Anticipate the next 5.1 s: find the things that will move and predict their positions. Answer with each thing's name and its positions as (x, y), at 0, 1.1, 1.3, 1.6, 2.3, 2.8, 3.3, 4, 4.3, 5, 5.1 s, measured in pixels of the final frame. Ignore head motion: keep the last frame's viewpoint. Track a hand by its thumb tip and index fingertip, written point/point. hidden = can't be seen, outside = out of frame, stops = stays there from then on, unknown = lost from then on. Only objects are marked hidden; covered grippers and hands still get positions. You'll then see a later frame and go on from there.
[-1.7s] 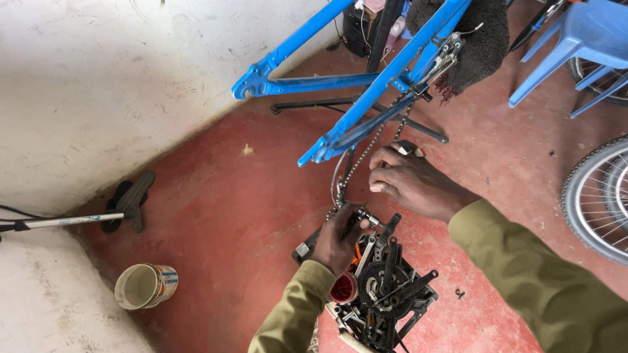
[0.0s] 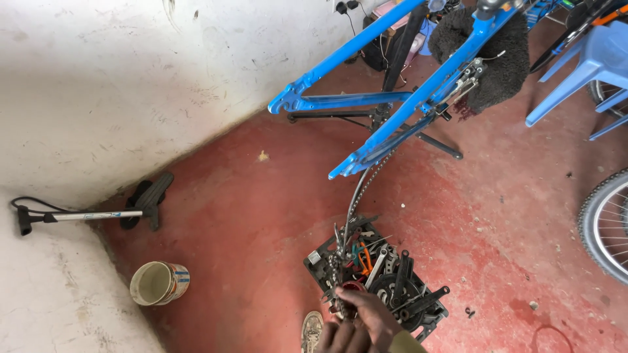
metal bicycle chain: (345, 235) (430, 204) (443, 314) outside outside outside outside outside outside outside outside
rear derailleur: (336, 267) hidden hidden outside outside (536, 324) (566, 290) (572, 344) outside outside outside
black-handled chain breaker tool: hidden outside (507, 335) (408, 225) outside outside outside hidden hidden hidden hidden
left hand: (395, 338)/(378, 326) (513, 345)/(501, 341) (562, 334)/(533, 320) (476, 212)/(407, 193) outside (531, 328)/(542, 346) (575, 319)/(533, 289) outside/(557, 337) outside (462, 292)/(455, 274) (446, 281)/(444, 269)
right hand: (337, 288)/(336, 301) (427, 261)/(426, 274) (443, 295)/(441, 311) outside outside outside outside outside outside/(621, 328) outside outside

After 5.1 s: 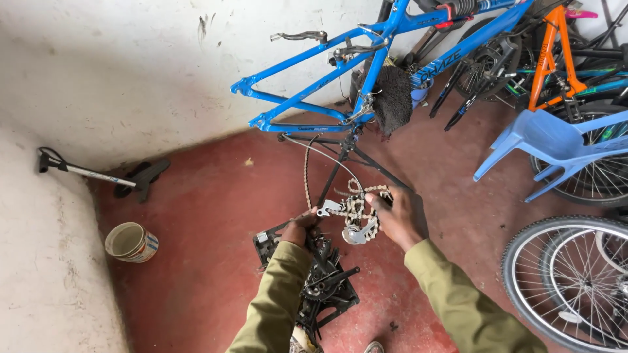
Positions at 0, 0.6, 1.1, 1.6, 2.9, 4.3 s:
metal bicycle chain: (359, 204) (334, 231) (333, 216) (332, 213) (378, 186) (403, 227)
rear derailleur: (350, 218) (350, 248) (347, 244) (340, 240) hidden (339, 235)
left hand: (314, 214)/(317, 211) (309, 191)/(313, 192) (357, 242)/(344, 221) (350, 247)/(326, 233) (378, 194)/(366, 198) (366, 240)/(350, 216)
right hand: (366, 198)/(378, 209) (351, 223)/(365, 229) (341, 209)/(354, 226) (335, 210)/(329, 196) (391, 184)/(377, 185) (495, 221)/(461, 217)

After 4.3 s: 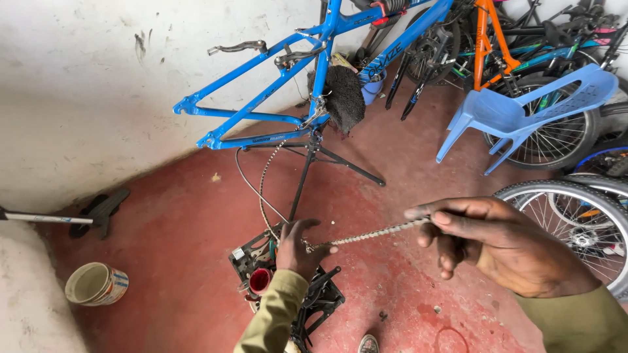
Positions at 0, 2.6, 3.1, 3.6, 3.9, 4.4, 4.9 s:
metal bicycle chain: (358, 237) (231, 211) (201, 187) (309, 267) (308, 216) (315, 131) (308, 117)
rear derailleur: (306, 247) hidden hidden (300, 279) (312, 253) (331, 136) (319, 122)
right hand: (440, 220)/(412, 218) (304, 128)/(296, 127) (275, 84)/(272, 87) (292, 149)/(292, 153) (328, 216)/(338, 202) (348, 125)/(344, 129) (334, 116)/(332, 107)

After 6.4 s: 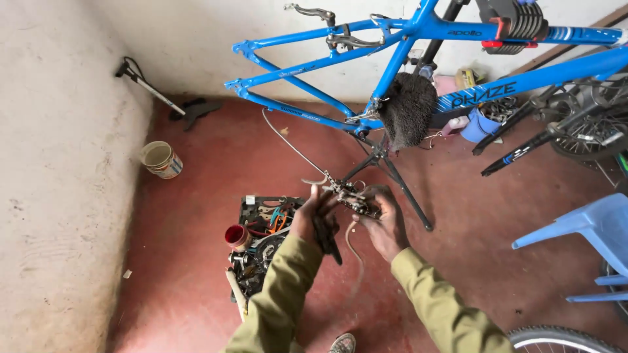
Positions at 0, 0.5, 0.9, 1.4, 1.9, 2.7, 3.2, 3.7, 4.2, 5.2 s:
metal bicycle chain: (349, 218) (312, 158) (327, 142) (348, 120) (369, 107) (326, 149) (345, 142) (355, 153) (378, 153) (483, 41)
rear derailleur: (353, 198) (340, 174) (344, 172) (357, 153) (363, 115) (365, 103) (377, 96) (380, 89) (359, 104) (304, 189)
black-handled chain breaker tool: (329, 240) (316, 218) (312, 204) (329, 201) (324, 125) (291, 187) (330, 212) (329, 183) (328, 146) hidden
left hand: (320, 187)/(333, 192) (329, 172)/(340, 165) (330, 186)/(341, 157) (328, 155)/(343, 166) (345, 129)/(330, 129) (271, 160)/(290, 160) (336, 168)/(347, 182) (383, 110)/(379, 113) (351, 99)/(348, 107) (310, 186)/(303, 194)
right hand: (350, 216)/(358, 198) (339, 208)/(332, 192) (360, 138)/(356, 137) (379, 105)/(375, 103) (388, 100)/(400, 69) (398, 82)/(392, 72) (406, 83)/(402, 78) (418, 81)/(409, 71) (381, 126)/(381, 127) outside

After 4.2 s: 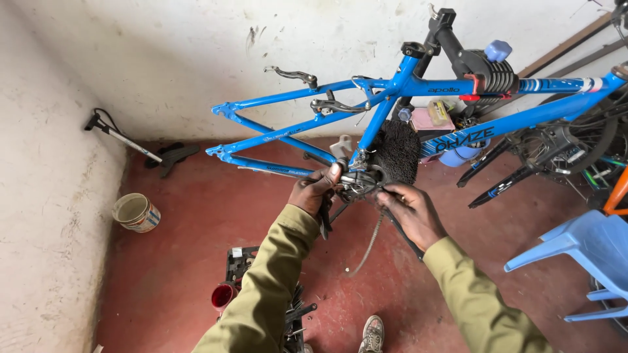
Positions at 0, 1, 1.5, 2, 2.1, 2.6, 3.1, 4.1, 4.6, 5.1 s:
metal bicycle chain: (378, 221) (484, 124) (470, 118) (415, 112) (430, 113) (369, 157) (323, 161) (337, 89) (324, 89) (321, 96)
rear derailleur: (355, 176) (299, 254) (284, 249) (198, 190) stops
black-handled chain breaker tool: (325, 218) hidden hidden (383, 211) (372, 209) (319, 198) (273, 189) hidden hidden hidden
left hand: (344, 169)/(341, 174) (306, 251)/(297, 256) (296, 257)/(281, 253) (411, 207)/(401, 190) (415, 204)/(413, 197) (401, 100)/(401, 83) (294, 134)/(286, 128) (296, 143)/(299, 138) (288, 115)/(287, 113) (287, 124)/(289, 110)
right hand: (378, 192)/(377, 192) (531, 56)/(531, 70) (516, 54)/(514, 64) (441, 32)/(430, 44) (413, 52)/(409, 63) (382, 110)/(357, 108) (322, 169)/(317, 171) (327, 16)/(326, 24) (354, 51)/(365, 46) (348, 60)/(351, 60)

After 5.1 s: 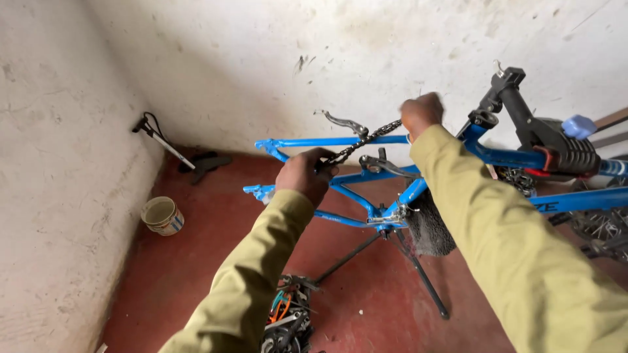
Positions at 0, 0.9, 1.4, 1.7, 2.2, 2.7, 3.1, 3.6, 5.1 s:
metal bicycle chain: (365, 141) (337, 164) (337, 164) (337, 164) (337, 164) (337, 164) (337, 164) (337, 164) (325, 164)
black-handled chain breaker tool: hidden (316, 246) (318, 316) outside outside hidden hidden hidden hidden
dark gray fuzzy rag: (430, 226) (430, 226) (430, 226) (430, 226) (430, 226) (430, 226) (430, 226) (452, 268) (342, 214)
left hand: (329, 174)/(333, 159) (303, 186)/(316, 194) (311, 322)/(307, 309) outside outside outside (328, 351)/outside (438, 262)/(432, 254) (258, 189)/(266, 172)
right hand: (400, 110)/(403, 110) (403, 227)/(386, 223) (320, 314)/(320, 322) (304, 352)/(299, 339) outside/(275, 342) (309, 334)/(303, 331) (420, 248)/(436, 233) (463, 303)/(452, 285) (347, 217)/(341, 200)

